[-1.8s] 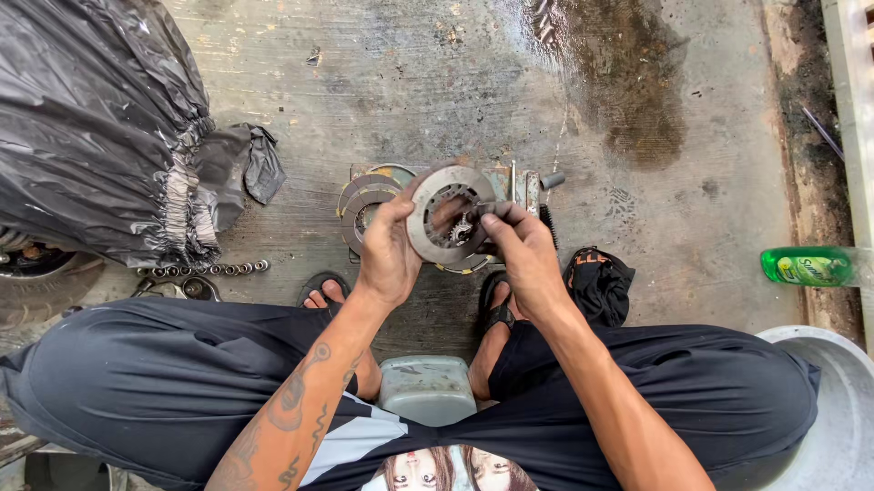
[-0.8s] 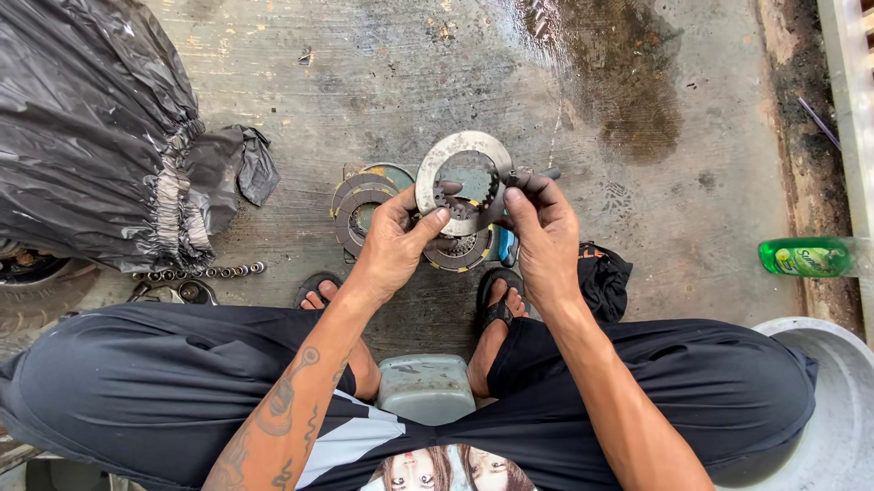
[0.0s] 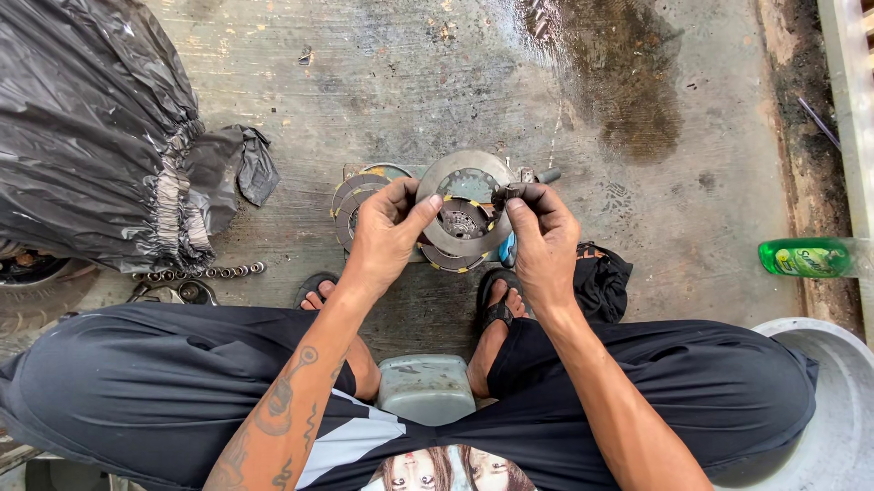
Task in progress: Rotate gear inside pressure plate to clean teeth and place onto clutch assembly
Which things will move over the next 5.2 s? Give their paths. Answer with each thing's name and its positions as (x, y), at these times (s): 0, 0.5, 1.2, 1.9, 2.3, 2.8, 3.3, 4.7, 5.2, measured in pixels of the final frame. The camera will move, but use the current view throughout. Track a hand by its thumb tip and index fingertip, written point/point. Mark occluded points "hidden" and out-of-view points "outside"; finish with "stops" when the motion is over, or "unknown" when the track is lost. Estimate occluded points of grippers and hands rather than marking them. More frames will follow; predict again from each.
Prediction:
steel clutch plate with inner teeth: (466, 202) (471, 199) (473, 194) (425, 208) (414, 208) (424, 208) (431, 211) (442, 203) (403, 205)
small dark piece of sandpaper: (503, 195) (523, 182) (510, 186) (463, 218) (449, 219) (446, 223) (435, 231) hidden (452, 225)
left hand: (441, 196)/(443, 193) (454, 215)/(452, 208) (447, 209)/(454, 204) (369, 170)/(427, 190) (370, 180)/(428, 147) (397, 221)/(443, 156) (405, 214)/(446, 157) (438, 215)/(456, 161) (354, 179)/(401, 137)
right hand: (514, 199)/(507, 193) (535, 186)/(515, 182) (528, 189)/(508, 185) (484, 212)/(466, 215) (463, 221)/(447, 220) (455, 228)/(452, 215) (441, 241)/(441, 225) (440, 246)/(438, 239) (467, 220)/(457, 215)

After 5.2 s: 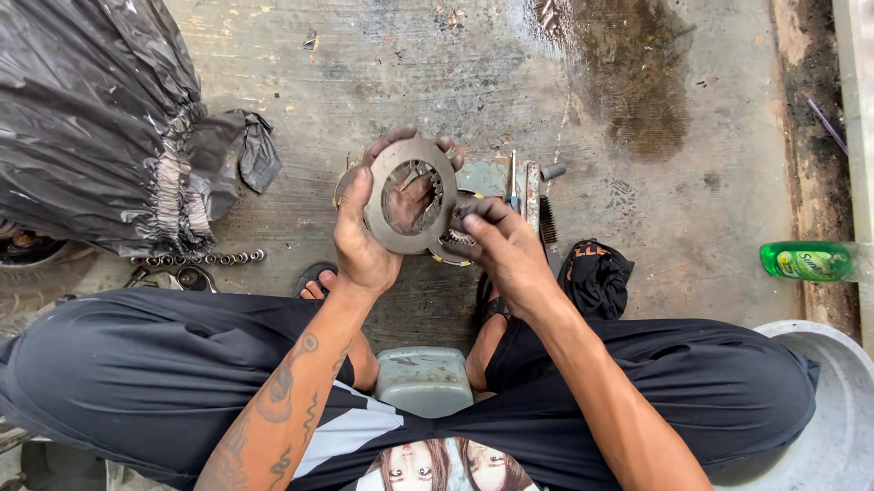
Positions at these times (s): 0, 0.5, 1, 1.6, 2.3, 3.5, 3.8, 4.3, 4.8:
steel clutch plate with inner teeth: (410, 196) (433, 214) (419, 203) (441, 206) (428, 214) (442, 204) (426, 209) stops
small dark piece of sandpaper: (457, 218) (460, 213) (445, 222) (433, 234) (429, 236) (431, 228) (431, 226) (452, 222) (466, 214)
left hand: (361, 169)/(410, 127) (391, 173)/(459, 150) (385, 173)/(439, 140) (423, 200)/(463, 165) (401, 189)/(443, 149) (429, 209)/(467, 171) (411, 187)/(446, 153) (375, 179)/(430, 139) (389, 180)/(439, 150)
right hand: (473, 214)/(463, 208) (476, 216)/(470, 207) (456, 227)/(454, 215) (436, 242)/(433, 236) (439, 238)/(432, 228) (436, 247)/(431, 245) (434, 243)/(427, 230) (464, 224)/(460, 219) (478, 215)/(478, 212)

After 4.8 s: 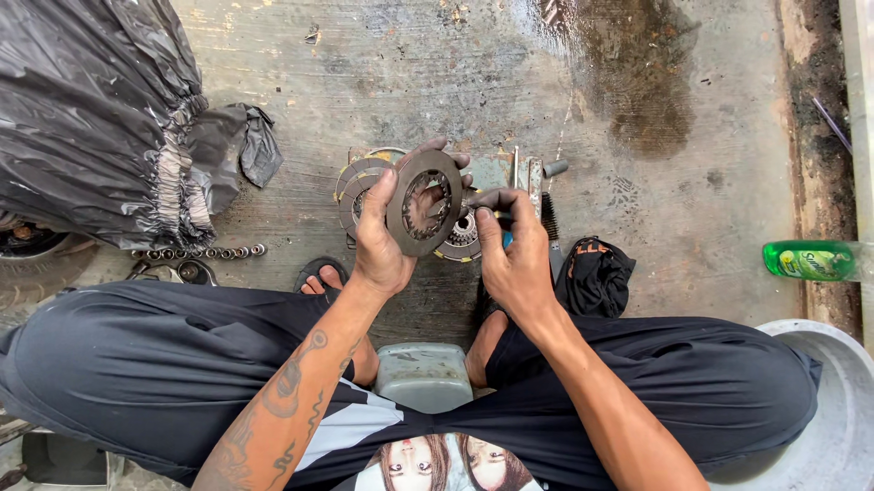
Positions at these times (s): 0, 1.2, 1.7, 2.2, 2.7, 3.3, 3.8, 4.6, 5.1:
steel clutch plate with inner teeth: (425, 203) (443, 203) (423, 196) (439, 191) (460, 194) (380, 119) (407, 159) (462, 222) (464, 215)
small dark piece of sandpaper: (468, 207) (438, 230) hidden hidden hidden hidden hidden hidden hidden
left hand: (392, 172)/(442, 142) (428, 204)/(462, 156) (392, 172)/(430, 140) (419, 168)/(422, 138) (439, 179)/(447, 156) (368, 141)/(363, 115) (356, 140)/(387, 156) (436, 215)/(426, 203) (441, 203)/(436, 205)
right hand: (481, 208)/(481, 205) (435, 235)/(430, 233) (503, 198)/(494, 198) (508, 192)/(495, 182) (505, 187)/(500, 177) (526, 179)/(515, 171) (509, 184)/(500, 180) (497, 216)/(504, 222) (502, 204)/(506, 211)

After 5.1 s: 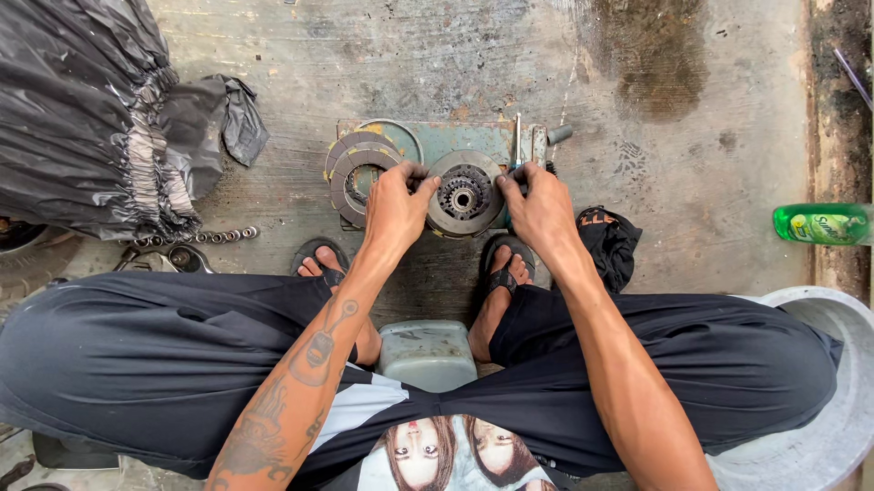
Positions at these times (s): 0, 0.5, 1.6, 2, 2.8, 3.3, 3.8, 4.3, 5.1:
steel clutch plate with inner teeth: (463, 192) (464, 135) (462, 189) (460, 200) stops
left hand: (438, 181)/(434, 182) (432, 156)/(430, 145) (424, 187)/(404, 160) (430, 195)/(421, 195) (433, 195)/(421, 194) (432, 194)/(420, 189) (426, 184)/(425, 181) (434, 192)/(429, 186) (433, 191)/(425, 184)
right hand: (503, 180)/(507, 186) (543, 154)/(541, 132) (497, 187)/(504, 194) (496, 195)/(504, 202) (497, 195)/(507, 201) (493, 197)/(501, 204) (496, 196)/(505, 205) stops

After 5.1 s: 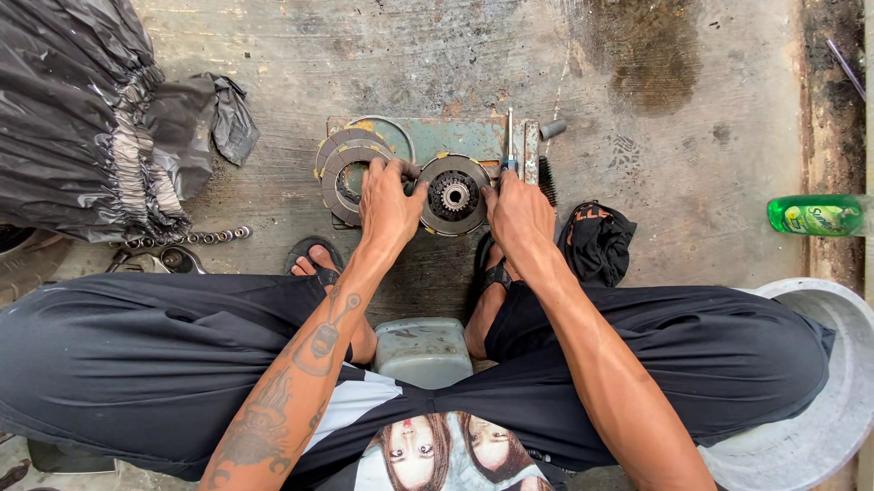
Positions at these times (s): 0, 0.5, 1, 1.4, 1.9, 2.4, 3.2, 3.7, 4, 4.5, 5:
steel clutch plate with inner teeth: (453, 194) (452, 194) (455, 195) (452, 193) (453, 194) (453, 196) (455, 196) (462, 175) (458, 188) (454, 193) (451, 197)
left hand: (424, 185)/(415, 178) (422, 177)/(416, 177) (426, 183)/(418, 181) (426, 184)/(415, 180) (424, 183)/(414, 179) (425, 184)/(415, 179) (428, 166)/(426, 174) (426, 169)/(428, 173) (422, 173)/(422, 181) (420, 180)/(415, 194) (420, 184)/(406, 204)
right hand: (486, 189)/(504, 198) (488, 186)/(499, 194) (487, 185)/(503, 193) (484, 185)/(497, 191) (482, 189)/(500, 187) (481, 189)/(499, 189) (488, 178)/(497, 183) (496, 174)/(499, 176) (485, 188)/(492, 188) (482, 194)/(499, 196) (479, 198)/(499, 192)

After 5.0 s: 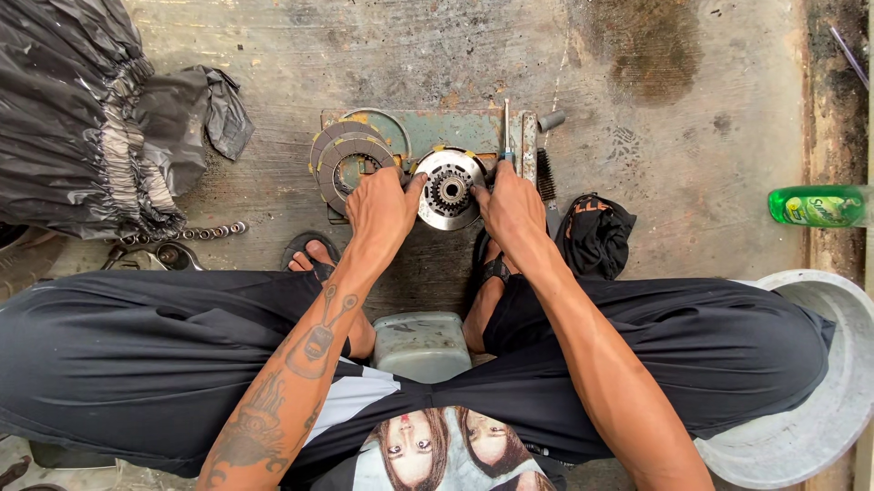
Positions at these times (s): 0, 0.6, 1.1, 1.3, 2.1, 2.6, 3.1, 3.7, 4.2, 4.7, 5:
steel clutch plate with inner teeth: (448, 190) (449, 188) (451, 189) (450, 189) (432, 128) (434, 127) (434, 129) (456, 129) (438, 119) stops
left hand: (416, 177)/(402, 197) (419, 177)/(405, 178) (425, 173)/(415, 171) (417, 170)/(412, 171) (404, 124)/(411, 120) (408, 124)/(417, 123) (409, 126)/(418, 123) (441, 152)/(448, 130) (425, 142)/(432, 124) stops
right hand: (476, 191)/(497, 185) (475, 188)/(497, 183) (480, 181)/(494, 182) (485, 170)/(491, 176) (524, 125)/(520, 114) (503, 133)/(502, 122) (490, 139)/(490, 129) (493, 138)/(492, 129) (505, 134)/(492, 130) (489, 139)/(488, 122) (476, 146)/(482, 134)

